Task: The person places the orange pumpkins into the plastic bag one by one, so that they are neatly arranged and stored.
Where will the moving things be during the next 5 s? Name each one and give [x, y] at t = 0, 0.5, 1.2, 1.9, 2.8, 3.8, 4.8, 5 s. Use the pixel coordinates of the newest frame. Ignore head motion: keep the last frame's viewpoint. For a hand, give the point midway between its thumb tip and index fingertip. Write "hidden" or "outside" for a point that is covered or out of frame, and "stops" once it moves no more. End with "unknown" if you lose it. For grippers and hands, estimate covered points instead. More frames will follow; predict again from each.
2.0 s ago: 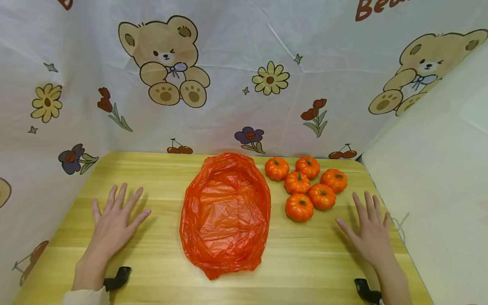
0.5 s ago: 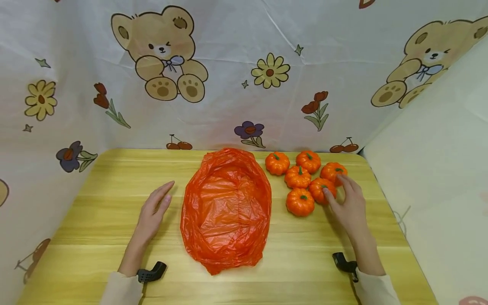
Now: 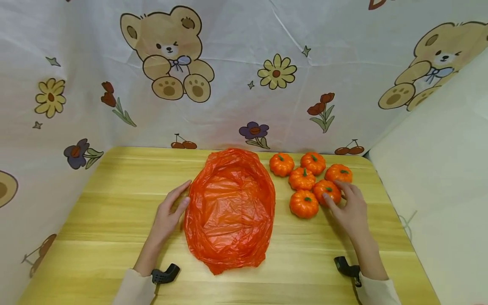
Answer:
small orange pumpkin: [326, 193] [326, 194] [327, 193] [324, 184] [273, 170] [234, 169] [222, 186] [222, 187]
left hand: [191, 191] [201, 199] [203, 203] stops
right hand: [333, 189] [329, 191] [332, 191] [329, 183] [275, 168] [236, 168] [224, 186] [223, 186]

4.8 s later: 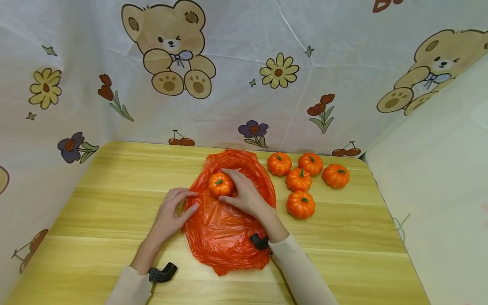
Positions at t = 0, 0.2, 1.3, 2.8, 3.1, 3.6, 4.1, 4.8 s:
small orange pumpkin: [300, 204] [300, 204] [300, 204] [300, 204] [305, 205] [303, 207] [299, 201] [275, 191]
right hand: [222, 185] [221, 185] [270, 180] [307, 201] [303, 203] [300, 205] [297, 200] [272, 190]

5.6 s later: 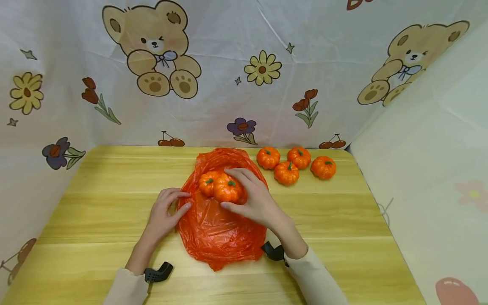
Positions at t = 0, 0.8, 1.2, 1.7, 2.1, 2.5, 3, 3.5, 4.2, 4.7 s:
small orange pumpkin: [228, 189] [206, 206] [205, 211] stops
right hand: [225, 189] [204, 206] [202, 212] [215, 198] [243, 180] [278, 170] [293, 168] [290, 172] stops

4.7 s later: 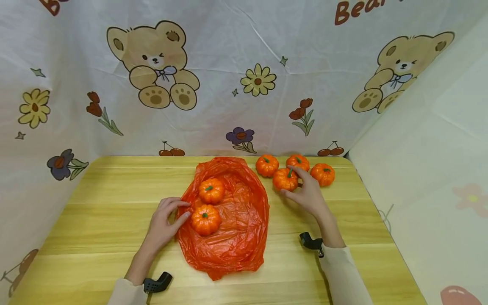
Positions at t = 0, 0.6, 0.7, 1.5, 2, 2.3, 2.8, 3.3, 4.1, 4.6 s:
small orange pumpkin: [285, 180] [275, 180] [269, 183] [232, 216] [229, 233] [224, 241] stops
right hand: [288, 180] [277, 180] [271, 183] [232, 217] [229, 233] [225, 242] [227, 233] [267, 188] [322, 168] [327, 168]

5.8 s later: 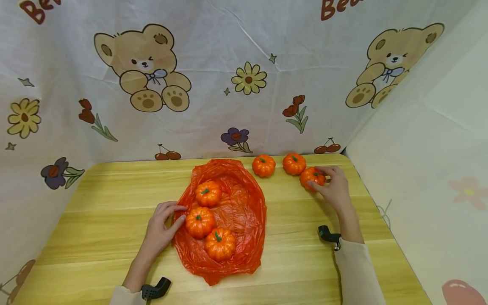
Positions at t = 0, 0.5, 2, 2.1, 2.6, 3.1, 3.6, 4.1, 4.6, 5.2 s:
small orange pumpkin: [312, 179] [311, 178] [276, 170] [272, 170] [247, 169] [240, 181] [237, 189] stops
right hand: [316, 176] [313, 176] [276, 169] [272, 169] [248, 168] [239, 180] [236, 188] [249, 177] [285, 160] [295, 164]

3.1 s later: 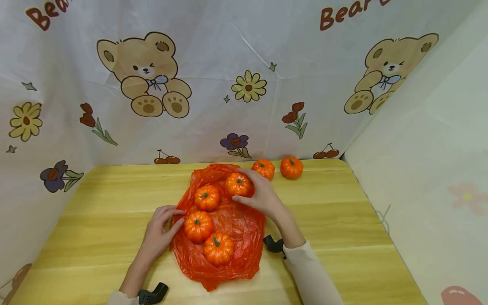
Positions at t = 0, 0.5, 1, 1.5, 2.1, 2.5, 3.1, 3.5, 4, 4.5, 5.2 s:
small orange pumpkin: [239, 186] [236, 193] stops
small orange pumpkin: [291, 167] [291, 167] [291, 167] [291, 167] [290, 167] [290, 167] [290, 172] [289, 172] [288, 174] [285, 170] [250, 180]
right hand: [238, 184] [235, 192] [248, 181] [284, 165] [293, 169] [294, 169] [296, 174] [296, 173] [294, 173] [292, 169] [255, 181]

